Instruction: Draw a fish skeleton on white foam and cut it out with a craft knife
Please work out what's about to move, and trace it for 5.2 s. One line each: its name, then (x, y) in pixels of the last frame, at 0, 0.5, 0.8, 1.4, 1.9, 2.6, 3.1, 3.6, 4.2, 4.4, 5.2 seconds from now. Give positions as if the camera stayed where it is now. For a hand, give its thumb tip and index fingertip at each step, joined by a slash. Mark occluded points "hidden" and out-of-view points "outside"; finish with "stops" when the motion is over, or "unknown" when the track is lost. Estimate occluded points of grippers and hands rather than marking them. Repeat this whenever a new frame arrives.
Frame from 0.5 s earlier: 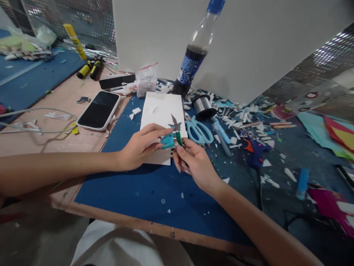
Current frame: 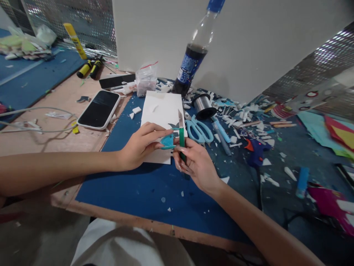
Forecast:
green craft knife: (181, 135) (183, 134) (183, 135) (186, 135) (180, 152) (181, 157) (210, 138) (177, 153) (180, 159) (185, 156) (184, 137)
small teal and white foam piece: (168, 141) (169, 142) (168, 142) (167, 145) (167, 156) (168, 161) (166, 158) (167, 160) (167, 163) (167, 163) (166, 146)
left hand: (163, 143)/(175, 132) (165, 148)/(174, 133) (166, 147)/(174, 132) (168, 153)/(171, 139) (169, 163)/(166, 156) (169, 170)/(168, 162) (167, 164)/(162, 160) (168, 170)/(167, 162) (169, 171)/(167, 167) (170, 170)/(164, 165) (167, 139)/(158, 155)
right hand: (180, 145)/(175, 145) (179, 143)/(176, 146) (178, 143)/(175, 146) (182, 142)/(182, 150) (171, 152)/(180, 163) (171, 157)/(179, 169) (193, 136)/(191, 146) (168, 155)/(175, 164) (170, 158)/(180, 169) (173, 154)/(181, 164) (178, 142)/(174, 150)

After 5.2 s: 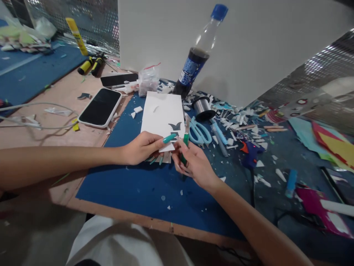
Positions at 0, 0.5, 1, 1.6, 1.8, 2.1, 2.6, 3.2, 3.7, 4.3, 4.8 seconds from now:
green craft knife: (186, 138) (184, 143) (188, 145) (190, 145) (190, 146) (193, 141) (190, 139) (186, 143) (187, 142) (193, 134) (188, 136)
small teal and white foam piece: (168, 146) (169, 148) (168, 146) (168, 147) (168, 147) (162, 146) (165, 139) (166, 149) (169, 167) (164, 141) (165, 140)
white foam sheet with fish skeleton cutouts: (163, 121) (163, 121) (163, 121) (163, 121) (163, 121) (163, 121) (163, 121) (163, 121) (153, 127) (156, 123) (156, 123)
left hand: (169, 139)/(159, 155) (169, 159)/(177, 137) (166, 154)/(176, 139) (166, 154)/(177, 140) (166, 154)/(175, 141) (164, 136)/(158, 153) (166, 143)/(168, 143) (167, 153)/(166, 151) (167, 177)/(171, 173) (165, 147)/(166, 137) (165, 144)/(167, 135)
right hand: (180, 142)/(175, 150) (177, 146)/(175, 152) (186, 151)/(176, 155) (186, 152)/(176, 155) (185, 152)/(176, 155) (190, 146)/(178, 151) (187, 144)/(182, 148) (186, 147)/(186, 149) (185, 146)/(184, 139) (191, 141)/(193, 132) (186, 141)/(189, 131)

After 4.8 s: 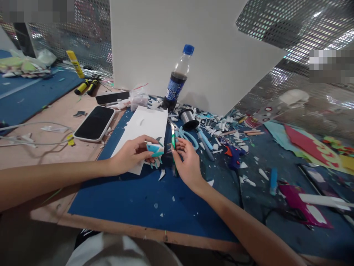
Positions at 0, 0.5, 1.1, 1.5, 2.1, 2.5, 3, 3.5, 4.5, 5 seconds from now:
green craft knife: (174, 143) (171, 155) (176, 150) (179, 146) (185, 158) stops
small teal and white foam piece: (154, 149) (154, 149) (158, 167) (162, 200) (157, 166) (158, 167) (160, 172) stops
light blue marker pen: (206, 140) (206, 140) (206, 140) (206, 140) (203, 135) (204, 134) (212, 144) (184, 190) (233, 173) (178, 160)
left hand: (155, 152)/(156, 144) (155, 151)/(159, 147) (155, 169)/(159, 166) (159, 198)/(162, 195) (158, 171)/(165, 161) (156, 170)/(167, 158) (159, 174)/(170, 160) (158, 187)/(158, 174) (151, 214)/(145, 194) (152, 217)/(145, 193)
right hand: (174, 148)/(176, 139) (168, 150)/(167, 149) (173, 151)/(175, 151) (179, 147)/(183, 141) (201, 137)/(208, 133) (202, 137)/(206, 129) (209, 132)/(202, 129) (180, 187)/(176, 206) (211, 160)/(206, 159) (164, 160)/(165, 165)

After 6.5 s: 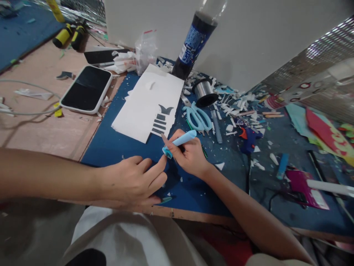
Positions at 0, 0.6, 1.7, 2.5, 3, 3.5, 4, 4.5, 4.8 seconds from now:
green craft knife: (200, 137) (200, 137) (200, 137) (200, 137) (200, 137) (200, 137) (200, 137) (201, 127) (216, 125)
light blue marker pen: (183, 139) (177, 140) (215, 130) (184, 159) (181, 165) (180, 162) (204, 128) (203, 132) (218, 132)
left hand: (160, 197)/(153, 177) (161, 196)/(153, 178) (159, 179)/(154, 170) (154, 152)/(152, 155) (147, 155)/(150, 161) (151, 152)/(156, 155) (185, 121)/(181, 111) (185, 119)/(177, 112) (186, 116)/(179, 112)
right hand: (168, 143)/(170, 149) (164, 144)/(167, 149) (196, 127)/(197, 132) (179, 161)/(177, 173) (176, 169)/(179, 182) (176, 175)/(179, 183) (199, 140)/(199, 137) (202, 139)/(201, 140) (212, 136)/(213, 137)

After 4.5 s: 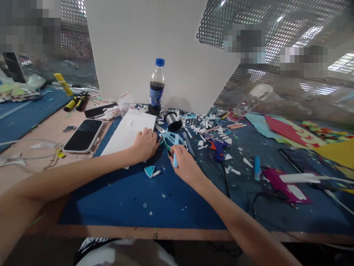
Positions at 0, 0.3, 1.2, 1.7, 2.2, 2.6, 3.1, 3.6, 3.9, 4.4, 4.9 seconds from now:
green craft knife: (168, 146) (177, 143) (178, 153) (172, 144) stops
small teal and white foam piece: (150, 171) (150, 171) (150, 171) (150, 171) (149, 166) (145, 164) (145, 165) (144, 166) stops
light blue marker pen: (176, 150) (185, 148) (170, 150) (162, 153) (157, 146) stops
left hand: (159, 142)/(154, 138) (160, 140)/(156, 138) (156, 150)/(151, 159) (153, 169)/(148, 154) (150, 171)/(149, 158) (149, 169)/(148, 160) (149, 166)/(148, 159) (148, 167)/(141, 167) stops
right hand: (173, 156)/(172, 157) (179, 152)/(179, 153) (169, 155)/(170, 146) (166, 158)/(166, 167) (155, 158)/(159, 167) (151, 163)/(157, 172) (149, 163)/(155, 173) stops

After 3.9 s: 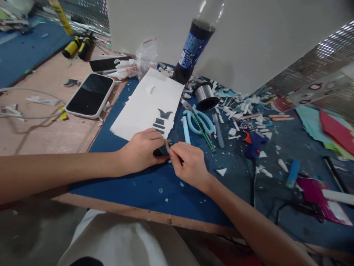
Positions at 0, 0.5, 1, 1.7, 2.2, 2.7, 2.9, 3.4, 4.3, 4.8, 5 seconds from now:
small teal and white foam piece: (164, 150) (163, 150) (163, 151) (164, 150) (171, 149) (174, 144) (174, 143) (173, 142) (170, 138) (167, 132) (166, 132)
left hand: (169, 152)/(160, 150) (169, 152)/(162, 149) (168, 150)/(161, 150) (170, 152)/(164, 148) (171, 154)/(175, 141) (170, 151)/(181, 137) (170, 148)/(183, 134) (169, 147)/(180, 136) (165, 136)/(179, 130) (164, 127)/(173, 124) (163, 128)/(173, 124)
right hand: (171, 149)/(178, 163) (170, 150)/(176, 164) (170, 150)/(178, 164) (171, 149)/(175, 161) (179, 145)/(182, 161) (183, 145)/(184, 160) (185, 144)/(183, 158) (183, 146)/(183, 160) (183, 141)/(171, 144) (163, 149)/(170, 144) (164, 149)/(165, 147)

